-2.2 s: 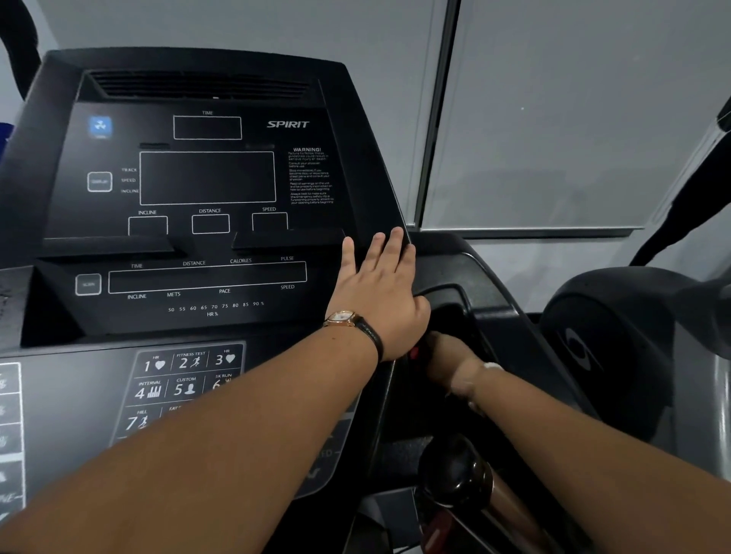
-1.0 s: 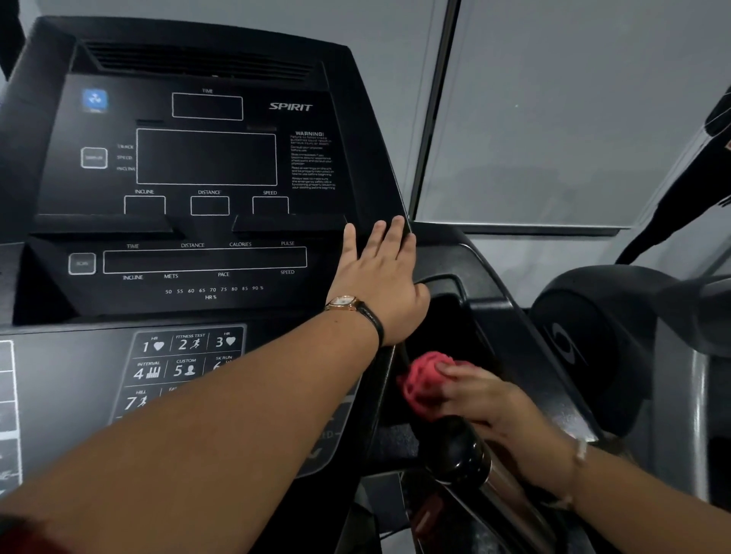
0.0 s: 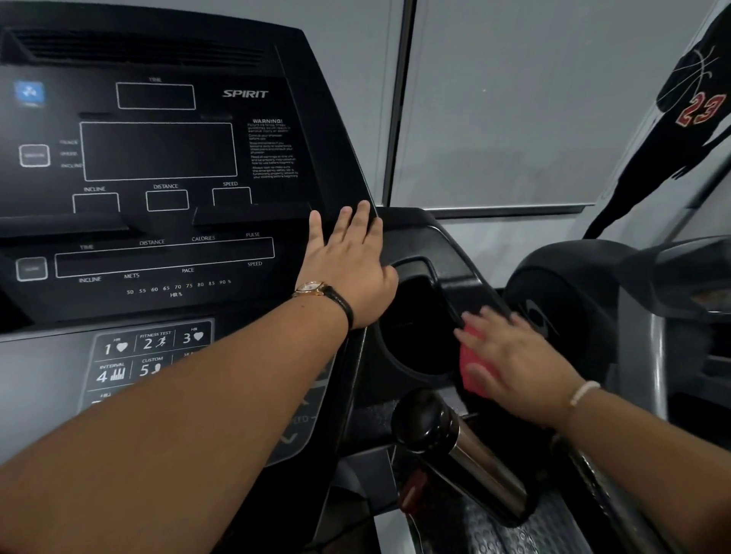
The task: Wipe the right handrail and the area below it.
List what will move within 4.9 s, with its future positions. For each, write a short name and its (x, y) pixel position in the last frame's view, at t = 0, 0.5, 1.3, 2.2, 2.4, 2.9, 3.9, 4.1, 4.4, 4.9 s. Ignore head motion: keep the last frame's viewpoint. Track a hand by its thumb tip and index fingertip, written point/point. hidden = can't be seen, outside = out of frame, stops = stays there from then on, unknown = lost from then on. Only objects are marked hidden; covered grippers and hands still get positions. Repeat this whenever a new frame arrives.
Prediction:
pink cleaning cloth: (476, 359) (477, 348) (472, 383) (415, 379) (405, 369) (382, 402) (434, 365) (427, 353) (394, 377) (468, 364)
right hand: (468, 365)/(456, 333) (460, 365)/(458, 344) (493, 417)/(476, 391) (410, 388)/(392, 353) (418, 390)/(406, 370) (378, 416)/(363, 419) (439, 403)/(408, 381) (411, 369)/(395, 346) (412, 410)/(381, 391) (454, 386)/(438, 350)

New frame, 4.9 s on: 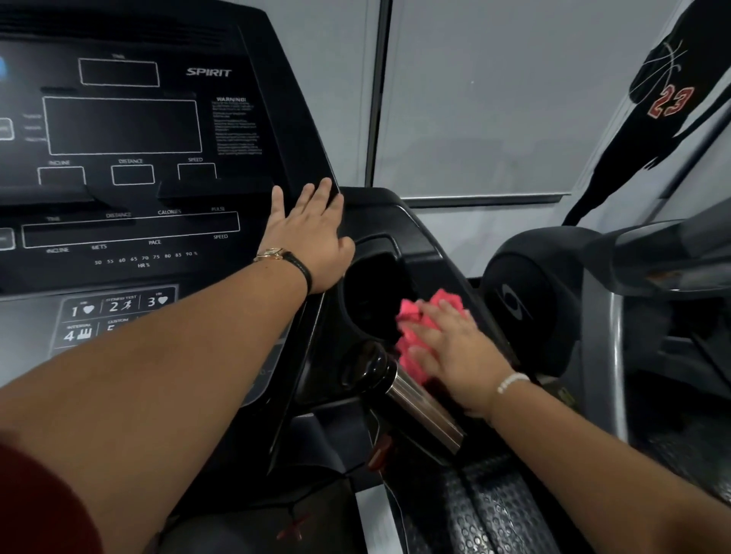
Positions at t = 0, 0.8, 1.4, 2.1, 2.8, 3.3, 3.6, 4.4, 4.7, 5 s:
pink cleaning cloth: (424, 330) (442, 345) (485, 221) (449, 323) (447, 319) (457, 304) (435, 331) (424, 322) (441, 297) (451, 316)
right hand: (408, 348)/(399, 319) (432, 334)/(431, 290) (489, 235)/(482, 197) (439, 314)/(452, 281) (416, 317)/(448, 281) (450, 298)/(469, 276) (432, 374)/(390, 336) (398, 358)/(378, 326) (421, 294)/(430, 263) (438, 323)/(439, 289)

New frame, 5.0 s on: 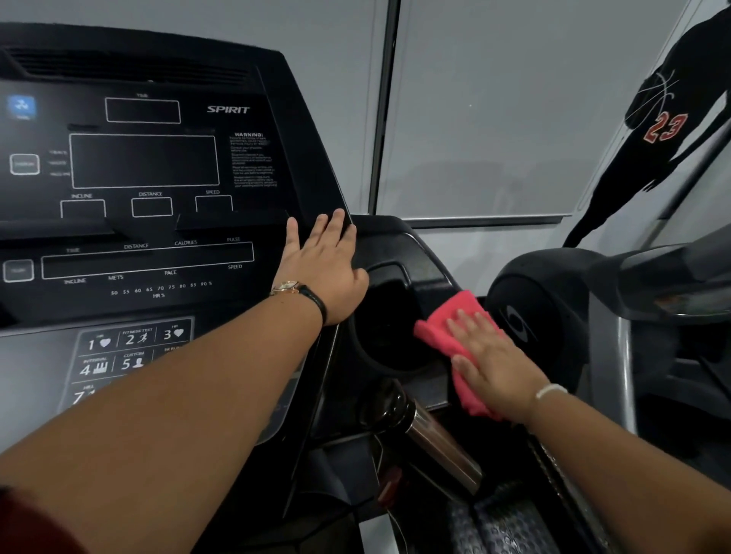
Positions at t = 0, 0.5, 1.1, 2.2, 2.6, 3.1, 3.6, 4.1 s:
pink cleaning cloth: (463, 346) (465, 340) (461, 390) (502, 435) (534, 492) (502, 430) (518, 402) (511, 417)
left hand: (357, 262)/(353, 216) (356, 261)/(352, 216) (339, 264)/(357, 233) (474, 384)/(422, 390) (476, 382)/(420, 396) (484, 386)/(424, 399) (489, 367)/(444, 369) (488, 366)/(442, 365)
right hand: (450, 354)/(449, 317) (455, 333)/(458, 304) (456, 356)/(454, 382) (535, 479)/(549, 416) (552, 505)/(544, 443) (522, 450)/(499, 388) (504, 357)/(510, 383) (522, 384)/(530, 383)

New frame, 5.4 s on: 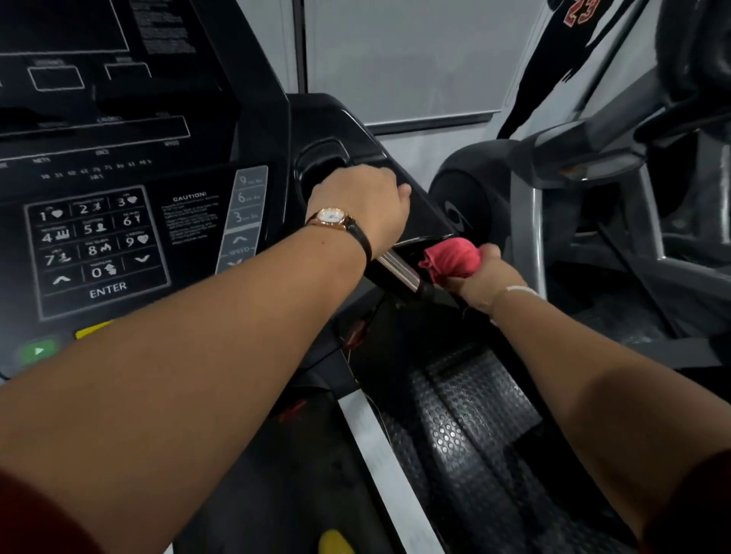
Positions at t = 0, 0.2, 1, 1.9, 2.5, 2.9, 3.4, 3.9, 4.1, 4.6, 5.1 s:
pink cleaning cloth: (451, 259) (450, 261) (454, 243) (456, 270) (485, 308) (495, 326) (509, 334) (507, 332) (493, 316) (499, 320) (492, 300)
left hand: (408, 174)/(382, 189) (408, 175)/(381, 187) (410, 180)/(390, 199) (400, 180)/(371, 195) (418, 204)/(413, 201) (453, 260)/(434, 252) (451, 262)/(427, 260) (445, 266)/(426, 258) (446, 265)/(424, 264) stops
right hand: (439, 280)/(478, 257) (463, 288)/(484, 244) (438, 276)/(452, 266) (448, 303)/(430, 266) (500, 308)/(477, 282) (508, 332)/(486, 286) (525, 346)/(487, 312) (504, 357)/(486, 351) (485, 327)/(482, 323) (493, 341)/(486, 296) (492, 314)/(487, 304)

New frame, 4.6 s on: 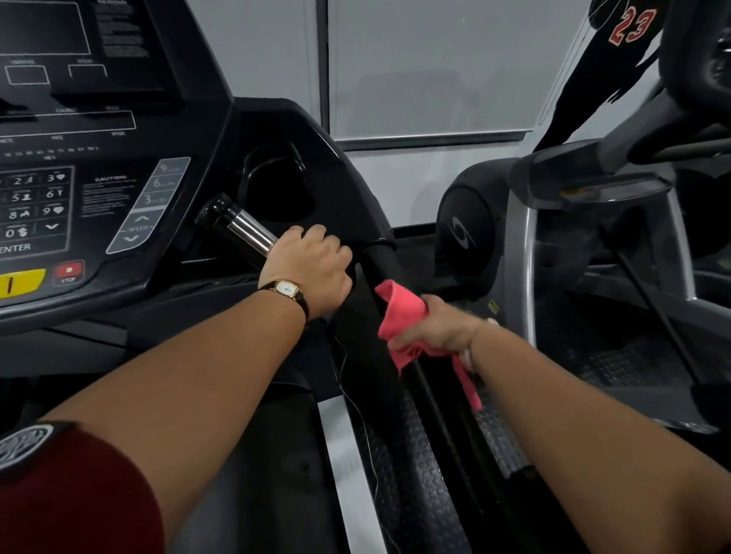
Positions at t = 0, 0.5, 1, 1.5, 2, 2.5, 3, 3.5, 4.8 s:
pink cleaning cloth: (409, 328) (407, 308) (392, 338) (402, 345) (417, 353) (492, 367) (450, 372) (433, 357) (443, 368)
left hand: (347, 264)/(335, 261) (346, 265)/(332, 262) (344, 267)/(329, 266) (346, 265)/(330, 266) (350, 267)/(331, 267) (347, 266)/(327, 269) stops
right hand: (383, 346)/(411, 304) (400, 321)/(406, 312) (406, 366)/(417, 316) (418, 356)/(421, 316) (426, 367)/(422, 322) (459, 321)/(471, 351) (439, 332)/(418, 363) (430, 349)/(423, 318) (432, 348)/(429, 314)

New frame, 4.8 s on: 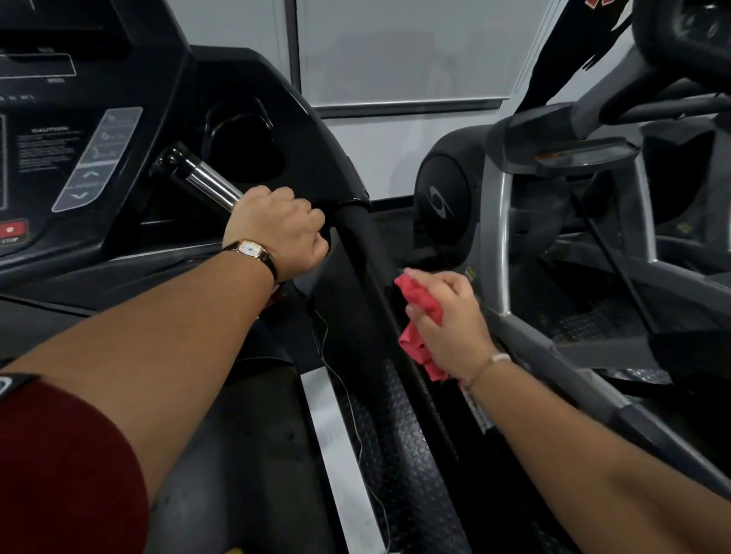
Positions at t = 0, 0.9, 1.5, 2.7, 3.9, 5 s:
pink cleaning cloth: (419, 323) (423, 325) (453, 375) (445, 388) (460, 414) (449, 416)
left hand: (321, 227)/(298, 233) (320, 226)/(298, 236) (412, 268)/(413, 238) (430, 276)/(432, 262) (430, 282)/(436, 274) (446, 298)/(448, 272)
right hand: (408, 304)/(404, 271) (413, 313)/(410, 284) (442, 341)/(428, 332) (446, 410)/(431, 393) (390, 488)/(397, 479) (453, 470)/(428, 412)

